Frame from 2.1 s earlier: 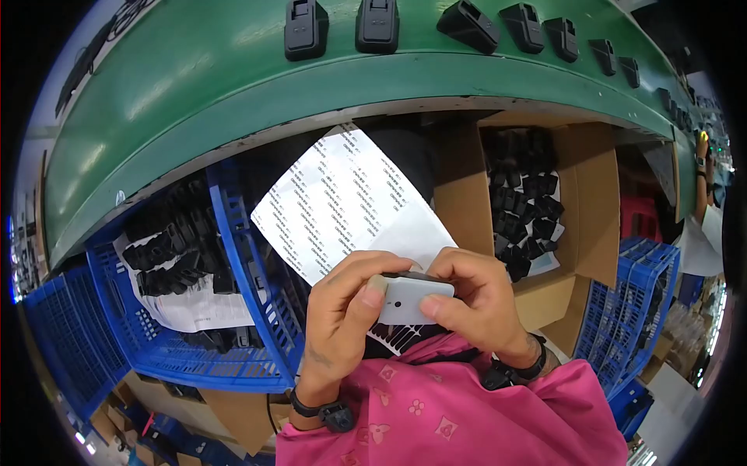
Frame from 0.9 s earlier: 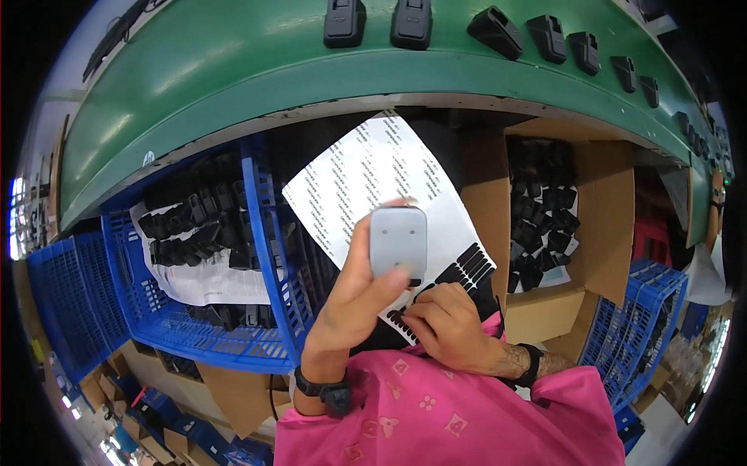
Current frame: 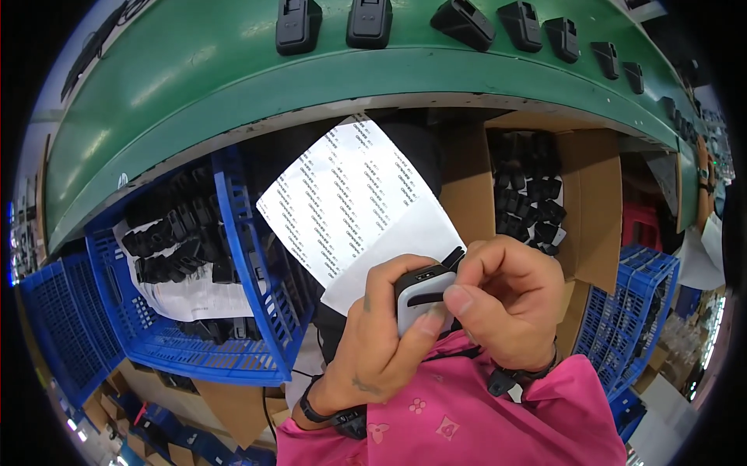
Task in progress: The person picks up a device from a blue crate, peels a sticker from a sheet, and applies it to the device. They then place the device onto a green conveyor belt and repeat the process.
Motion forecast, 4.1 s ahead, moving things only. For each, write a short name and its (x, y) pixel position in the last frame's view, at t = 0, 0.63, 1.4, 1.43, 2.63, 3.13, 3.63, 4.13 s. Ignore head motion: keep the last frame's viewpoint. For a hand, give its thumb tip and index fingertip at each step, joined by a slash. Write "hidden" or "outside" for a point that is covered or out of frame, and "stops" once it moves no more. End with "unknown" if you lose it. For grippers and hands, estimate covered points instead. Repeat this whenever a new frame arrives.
black device with gray base: (423, 298) (421, 298) (393, 298) (396, 300) (203, 284) (177, 266) hidden hidden
black device with gray base: (298, 26) (298, 26) (298, 26) (298, 26) (298, 26) (298, 26) (229, 29) (472, 261)
white sticker sheet: (360, 216) (360, 216) (360, 216) (360, 216) (354, 241) (361, 239) (365, 231) (357, 213)
black strip sticker: (425, 299) (420, 299) (389, 281) (391, 282) hidden hidden hidden hidden
left hand: (436, 312)/(421, 259) (434, 315)/(418, 259) (375, 295)/(390, 257) (378, 296)/(393, 259) (208, 288)/(199, 282) (188, 259)/(175, 254) (243, 48)/(233, 40) (406, 262)/(403, 215)
right hand: (455, 290)/(468, 290) (446, 294)/(459, 292) (481, 263)/(471, 258) (471, 269)/(461, 259) (409, 265)/(398, 255) (437, 264)/(431, 253) (442, 275)/(455, 253) (430, 270)/(438, 265)

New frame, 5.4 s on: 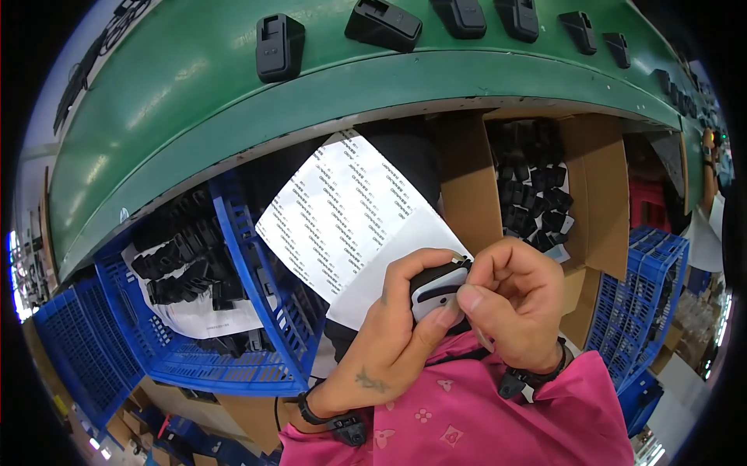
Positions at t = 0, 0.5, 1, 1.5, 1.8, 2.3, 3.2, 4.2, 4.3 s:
black device with gray base: (439, 292) (438, 291) (425, 267) (420, 301) (395, 279) (393, 270) (440, 301) stops
black strip sticker: (438, 292) (438, 291) (416, 253) (409, 289) (403, 313) (406, 303) hidden hidden hidden
left hand: (451, 309)/(437, 257) (449, 311)/(438, 257) (433, 272)/(422, 229) (432, 330)/(436, 251) (312, 273)/(403, 233) (418, 298)/(398, 236) (449, 313)/(434, 271) (443, 311)/(427, 269) (444, 310)/(428, 269)
right hand: (471, 290)/(476, 283) (467, 289)/(473, 280) (451, 285)/(454, 280) (455, 296)/(446, 271) (420, 333)/(408, 315) (417, 342)/(419, 338) (474, 305)/(479, 292) (462, 292)/(474, 285) (462, 291)/(474, 284)

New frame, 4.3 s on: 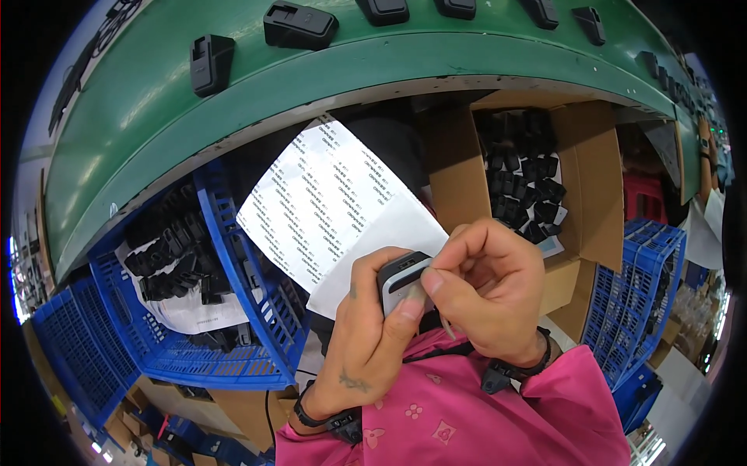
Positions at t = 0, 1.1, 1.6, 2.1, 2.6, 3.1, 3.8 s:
black device with gray base: (406, 285) (199, 296) hidden hidden hidden hidden hidden
black device with gray base: (211, 64) (211, 64) (211, 64) (228, 196) (403, 282) (417, 292) (415, 292)
white sticker sheet: (338, 216) (341, 244) (332, 221) stops
black strip sticker: hidden hidden hidden hidden (442, 306) (415, 289) (413, 291)
left hand: (416, 296)/(402, 254) (201, 293)/(192, 295) (210, 82)/(162, 62) (191, 193)/(202, 130) (408, 288)/(390, 239) (428, 306)/(412, 256) (428, 306)/(409, 257)
right hand: (433, 275)/(446, 267) (459, 256)/(463, 258) (432, 296)/(431, 265) (431, 281)/(439, 273) (470, 309)/(477, 295) (450, 292)/(452, 279) (452, 293)/(454, 281)

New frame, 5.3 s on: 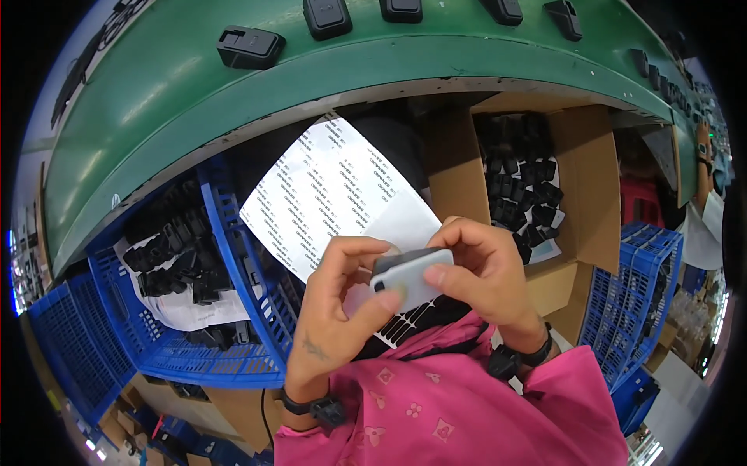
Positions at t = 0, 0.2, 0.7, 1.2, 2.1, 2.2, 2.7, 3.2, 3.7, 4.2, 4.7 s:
black device with gray base: (411, 277) (397, 302) (363, 254) (364, 253) (402, 294) (402, 294) (398, 292) (391, 285) (265, 279) (191, 301) hidden
white sticker sheet: (341, 212) (341, 212) (341, 212) (341, 212) (341, 212) (341, 212) (341, 212) (341, 212) (360, 234) (359, 232) (353, 238)
black strip sticker: hidden hidden hidden hidden (398, 297) (397, 297) (393, 291) (387, 281) (254, 276) hidden hidden
left hand: (400, 299)/(380, 245) (411, 329)/(413, 244) (316, 248)/(363, 209) (355, 248)/(365, 211) (423, 309)/(395, 255) (423, 308)/(395, 253) (420, 306)/(393, 256) (410, 300)/(388, 251) (262, 263)/(267, 257) (190, 291)/(189, 300) (187, 305)/(178, 306)
right hand: (431, 272)/(429, 255) (431, 287)/(417, 257) (412, 306)/(411, 285) (420, 310)/(422, 307) (439, 294)/(445, 285) (437, 293)/(444, 284) (430, 289)/(437, 275) (419, 276)/(432, 259) (487, 220)/(489, 219) (484, 224)/(487, 224) (481, 240)/(484, 239)

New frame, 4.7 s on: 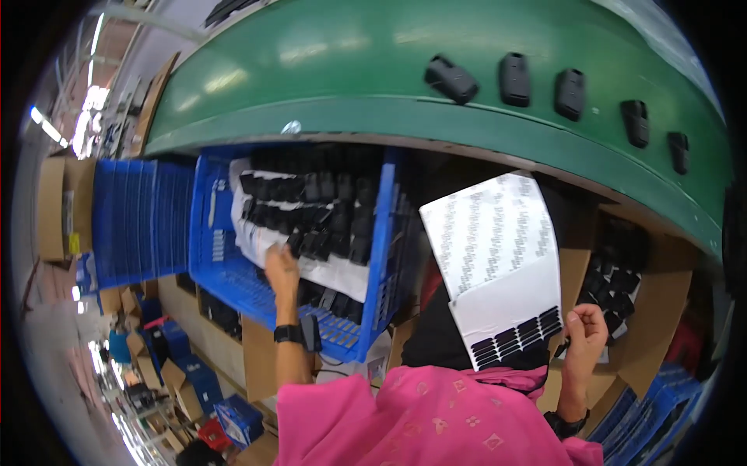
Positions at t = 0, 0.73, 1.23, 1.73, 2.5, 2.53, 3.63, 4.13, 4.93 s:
black device with gray base: (451, 79) (422, 59) (497, 239) (538, 318) (536, 320) (536, 320) (523, 293) (508, 298) (514, 294)
white sticker sheet: (498, 268) (498, 244) stops
black strip sticker: hidden hidden hidden (559, 318) (553, 310) (553, 310) (531, 282) (510, 329) (522, 324)
left hand: (287, 246)/(277, 242) (441, 58)/(417, 41) (510, 240)/(499, 189) (549, 330)/(555, 283) (546, 333)/(549, 292) (546, 332)/(549, 291) (539, 297)/(532, 254) (521, 326)/(532, 279) (523, 307)/(522, 263)
right hand: (574, 313)/(576, 313) (542, 322)/(557, 306) (546, 335)/(553, 334) (584, 331)/(588, 322) (577, 320)/(577, 313) (577, 320)/(577, 312) (536, 323)/(537, 311) (535, 331)/(541, 306) (542, 361)/(551, 355)

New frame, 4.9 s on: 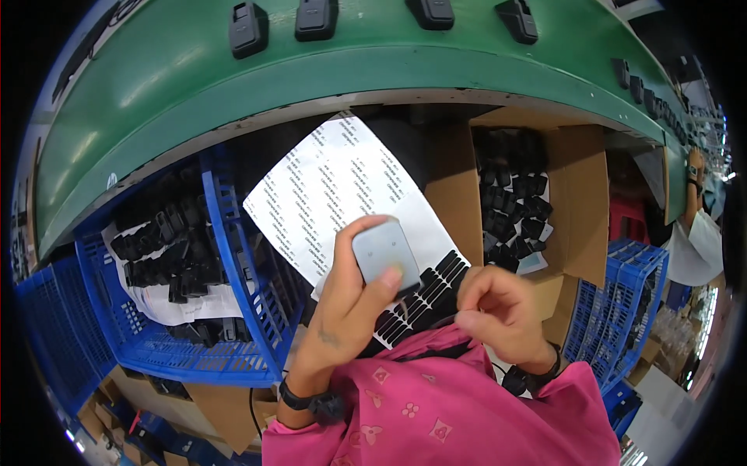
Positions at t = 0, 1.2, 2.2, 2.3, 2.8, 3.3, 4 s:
black device with gray base: (386, 259) (418, 288) (416, 286) (416, 286) (419, 289) (397, 287) (165, 298)
white sticker sheet: (348, 212) (348, 212) (348, 212) (348, 212) (348, 212) (348, 212) (355, 233)
black strip sticker: (407, 291) hidden hidden hidden (438, 325) hidden hidden
black strip sticker: (444, 323) (419, 287) (417, 281) (416, 281) (418, 271) (412, 266) hidden
left hand: (396, 274)/(378, 221) (434, 308)/(413, 244) (432, 305)/(413, 243) (431, 304)/(412, 242) (427, 304)/(417, 245) (397, 306)/(370, 239) (172, 297)/(160, 297)
right hand: (454, 321)/(462, 311) (453, 277)/(455, 266) (445, 273)/(455, 266) (444, 273)/(455, 265) (461, 259)/(469, 258) (428, 253)/(420, 249) (451, 230)/(448, 234)

